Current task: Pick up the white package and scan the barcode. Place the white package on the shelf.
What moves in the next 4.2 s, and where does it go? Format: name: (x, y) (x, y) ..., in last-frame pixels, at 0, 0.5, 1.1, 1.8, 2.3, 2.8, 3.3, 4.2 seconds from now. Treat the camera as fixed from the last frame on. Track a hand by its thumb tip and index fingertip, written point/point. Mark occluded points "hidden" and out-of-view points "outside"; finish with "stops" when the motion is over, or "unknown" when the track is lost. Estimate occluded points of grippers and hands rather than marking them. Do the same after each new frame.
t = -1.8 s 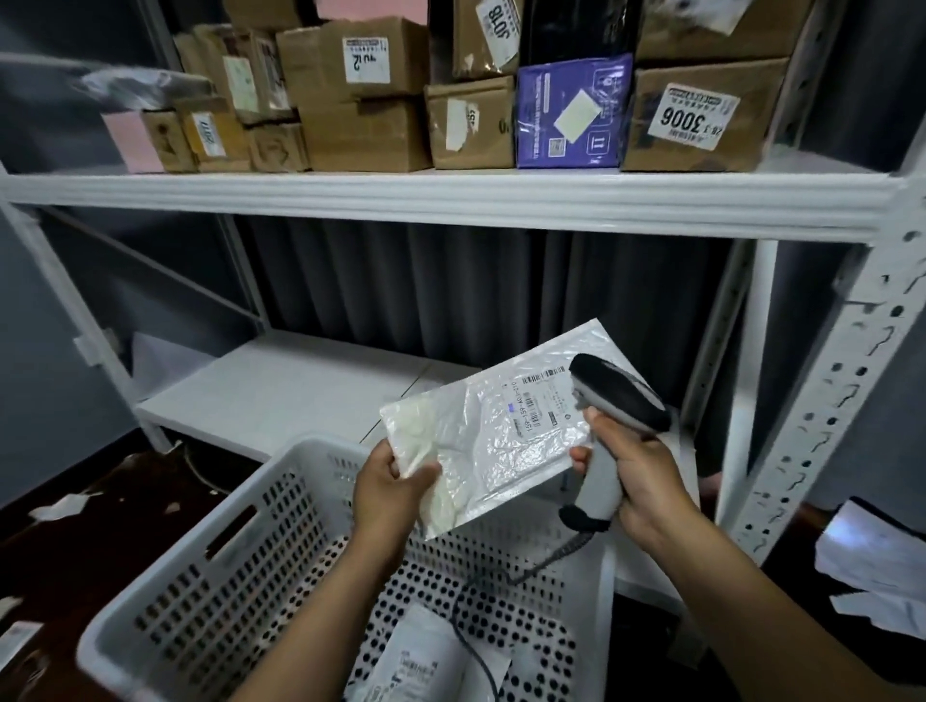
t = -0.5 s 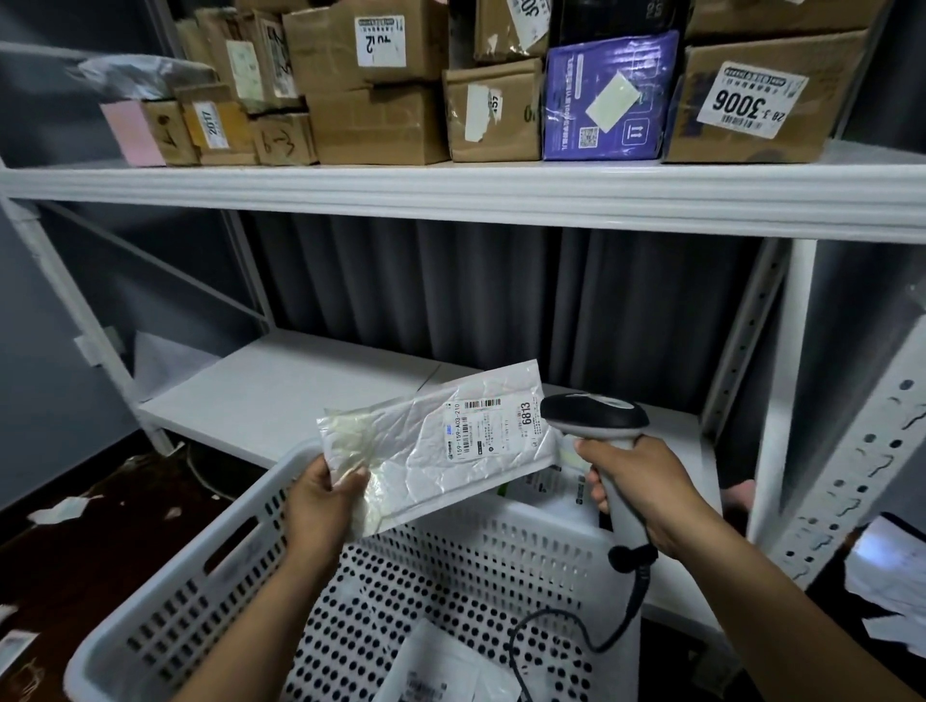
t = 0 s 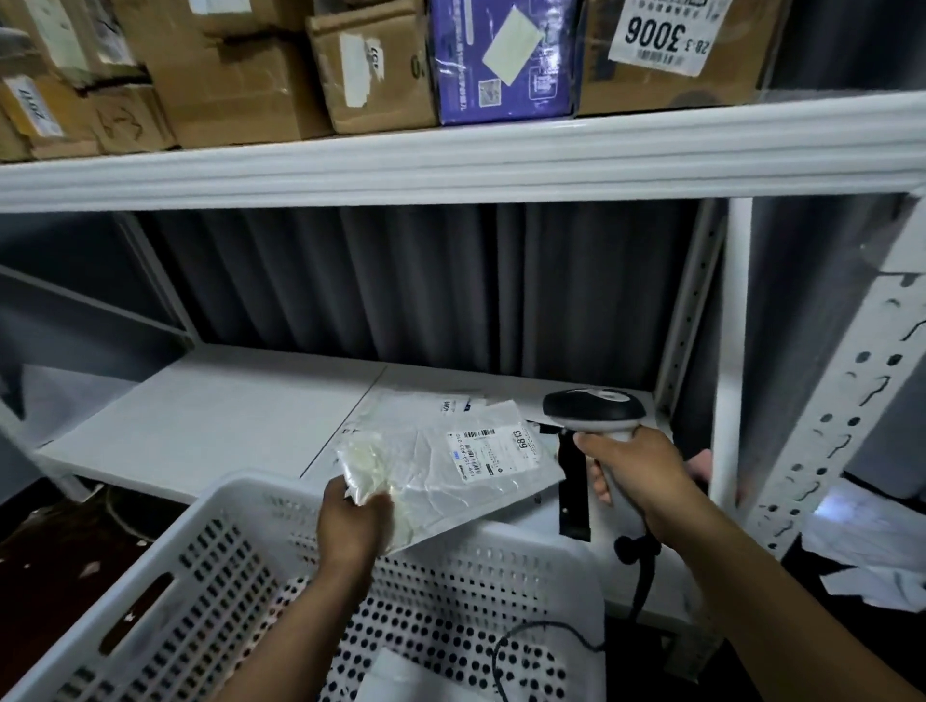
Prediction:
black and grey barcode scanner: (605, 439) (599, 422) (556, 442) (408, 610) (398, 621) (423, 561) (451, 529) (456, 515)
long white bubble mailer: (451, 475) (493, 424) (518, 456) (527, 437) stops
white mailer with black barcode label: (408, 680) (408, 680) (408, 680) outside outside (371, 589) (333, 573) (326, 567)
left hand: (379, 492)/(374, 480) (473, 441)/(454, 421) (480, 470)/(475, 453) outside outside (320, 634)/(328, 612) (310, 647)/(310, 625) (293, 628)/(296, 609)
right hand: (574, 433)/(580, 456) (572, 420)/(579, 433) (533, 446)/(545, 458) (399, 634)/(412, 637) (392, 646)/(406, 647) (390, 582)/(392, 563) (422, 541)/(431, 557) (431, 531)/(445, 549)

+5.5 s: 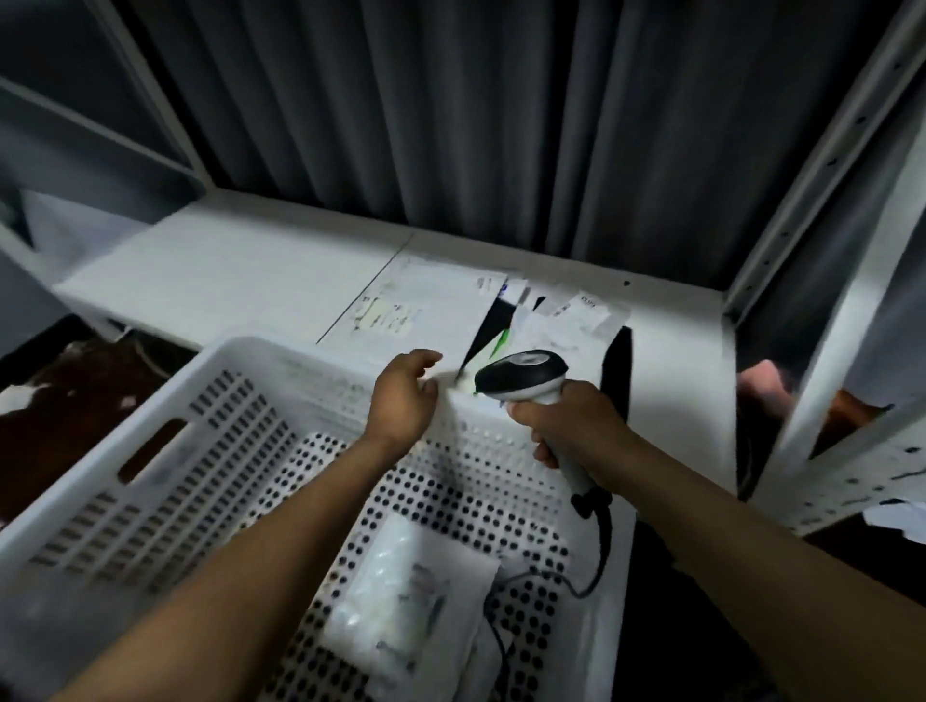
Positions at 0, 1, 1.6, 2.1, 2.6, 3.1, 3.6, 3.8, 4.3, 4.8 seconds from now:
black and grey barcode scanner: (535, 398) (419, 519) (481, 446) (523, 420) (561, 414) (716, 326) (631, 336) (589, 342) (450, 503) (471, 504)
white mailer with red logo and yellowish tape: (409, 601) (417, 600) (360, 515) (265, 447) (317, 440) (527, 336) (565, 344) (568, 361) stops
small white mailer with blue logo: (483, 663) (483, 663) (483, 663) (483, 663) (483, 663) (483, 663) (483, 663) (483, 663) (483, 663) (459, 656)
left hand: (427, 382)/(435, 359) (361, 615)/(353, 587) (292, 549)/(293, 526) (241, 505)/(223, 492) (276, 496)/(260, 480) (439, 362)/(430, 352) (521, 357)/(509, 342) (492, 365)/(477, 341) (417, 622)/(404, 585) (432, 616)/(416, 583)
right hand: (508, 406)/(517, 414) (416, 543)/(430, 550) (447, 464)/(469, 485) (477, 427)/(491, 460) (512, 418)/(533, 454) (666, 320)/(672, 345) (599, 342)/(610, 358) (562, 347)/(568, 357) (447, 526)/(468, 542) (470, 524)/(486, 537)

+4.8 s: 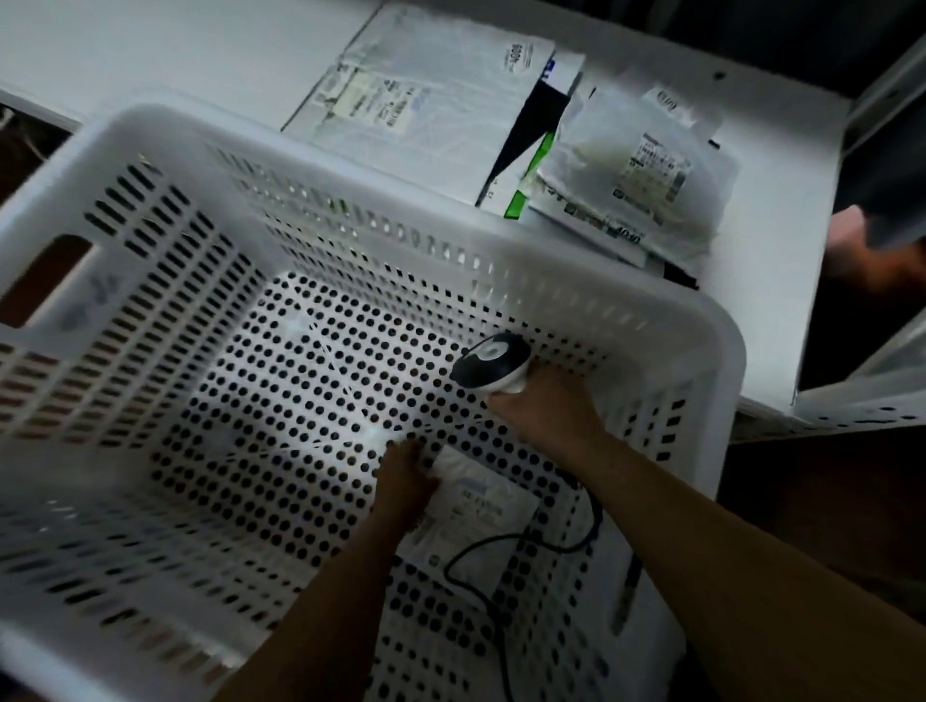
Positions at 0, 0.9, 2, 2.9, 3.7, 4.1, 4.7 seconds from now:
black and grey barcode scanner: (498, 371) (510, 356) (612, 277) (646, 264) outside outside (903, 159)
small white mailer with blue logo: (469, 518) (430, 446) (165, 333) (218, 320) (637, 141) (641, 175) (621, 186)
left hand: (436, 474)/(417, 440) (401, 435)/(390, 411) (138, 394)/(118, 334) (172, 378)/(157, 333) (581, 166)/(586, 113) (590, 159)/(584, 125) (494, 207)/(498, 187)
right hand: (494, 393)/(517, 411) (495, 386)/(512, 392) (487, 304)/(509, 321) (542, 308)/(573, 401) (911, 67)/outside (881, 46)/(867, 79) (829, 206)/(821, 232)

